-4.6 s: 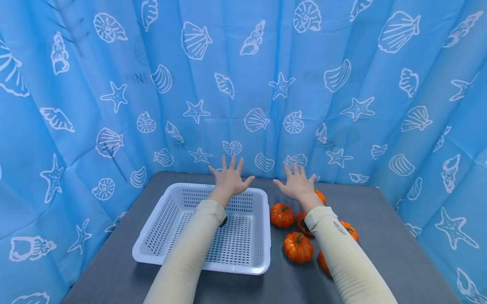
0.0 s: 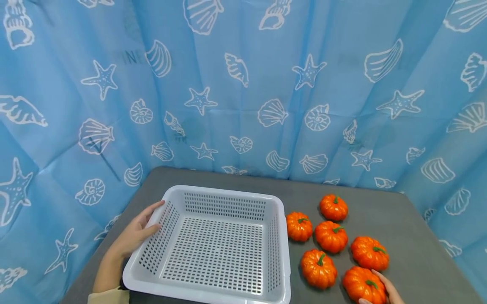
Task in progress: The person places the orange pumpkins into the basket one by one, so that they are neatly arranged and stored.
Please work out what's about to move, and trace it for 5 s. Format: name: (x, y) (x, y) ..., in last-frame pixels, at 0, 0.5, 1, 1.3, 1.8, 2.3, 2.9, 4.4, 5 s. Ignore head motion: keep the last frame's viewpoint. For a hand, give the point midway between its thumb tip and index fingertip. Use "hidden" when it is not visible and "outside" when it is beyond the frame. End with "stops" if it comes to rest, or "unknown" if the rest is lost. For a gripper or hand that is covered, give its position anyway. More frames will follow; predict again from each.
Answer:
small orange pumpkin: (364, 286) (357, 272) (350, 256) (344, 244) (296, 214) (254, 184) (213, 174) (184, 217) (184, 223)

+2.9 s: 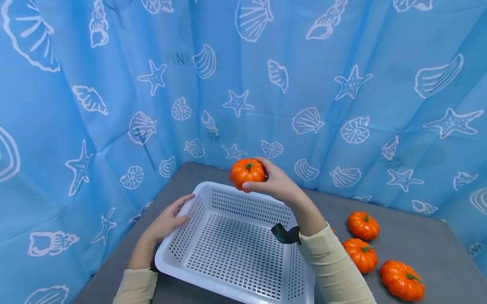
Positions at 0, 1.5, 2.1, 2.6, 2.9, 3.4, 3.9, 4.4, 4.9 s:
small orange pumpkin: (248, 174) (212, 213) (211, 218) stops
right hand: (251, 173) (216, 212) (216, 215) (217, 219) (218, 218) (234, 190) (287, 169) (364, 191) (415, 239)

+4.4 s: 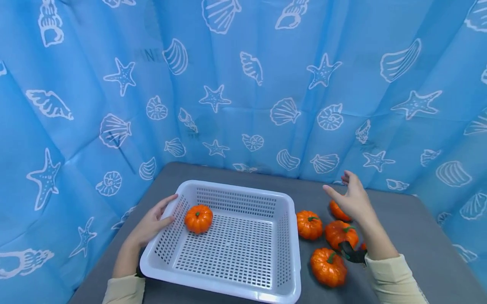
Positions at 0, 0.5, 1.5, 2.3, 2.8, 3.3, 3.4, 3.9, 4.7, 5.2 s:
small orange pumpkin: (364, 247) (364, 247) (364, 247) (380, 251) (380, 251) (381, 251) (381, 251) (381, 248) (372, 222) (341, 196)
right hand: (340, 177) (388, 216) (399, 252) (389, 250) (388, 250) (390, 249) (390, 250) (389, 244) (378, 219) (347, 194)

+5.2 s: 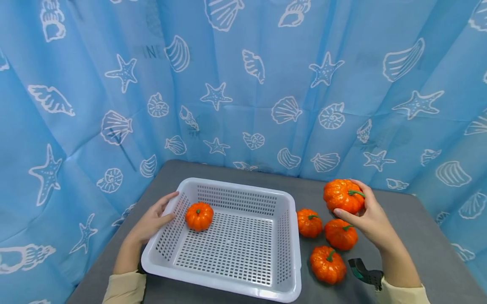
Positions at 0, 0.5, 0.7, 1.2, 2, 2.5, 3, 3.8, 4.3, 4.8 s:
small orange pumpkin: (344, 197) (300, 181) (283, 180) (241, 188) (227, 208) (227, 218) (224, 218) (224, 219) stops
right hand: (348, 194) (305, 179) (286, 177) (243, 186) (229, 207) (229, 217) (228, 216) (233, 221) (235, 221) (241, 204)

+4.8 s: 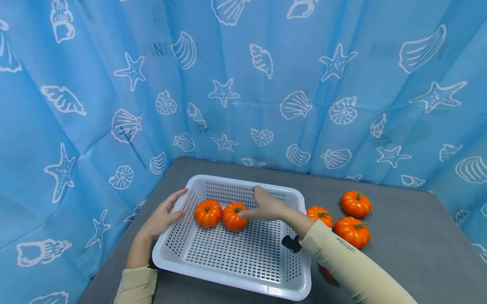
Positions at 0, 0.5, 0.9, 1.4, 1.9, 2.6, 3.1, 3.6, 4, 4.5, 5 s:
small orange pumpkin: (355, 204) (355, 204) (355, 204) (355, 204) (356, 203) (356, 203) (358, 203) (363, 192) (352, 176) (310, 182) (285, 194)
right hand: (250, 201) (288, 176) (337, 172) (369, 189) (366, 198) (361, 203) (363, 202) (366, 191) (353, 176) (310, 183) (286, 194)

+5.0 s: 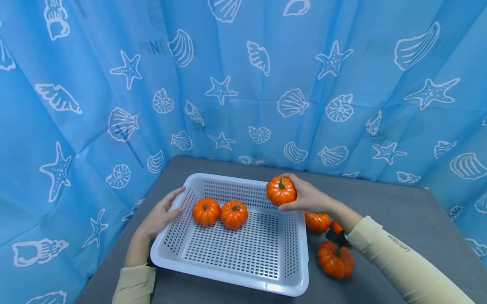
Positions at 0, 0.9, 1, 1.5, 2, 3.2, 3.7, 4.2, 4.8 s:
small orange pumpkin: (282, 192) (265, 209) (264, 211) (262, 217) (260, 218) (262, 217) (264, 218) stops
right hand: (283, 192) (267, 211) (267, 213) (266, 217) (264, 218) (271, 223) (275, 224) (278, 215) (302, 186)

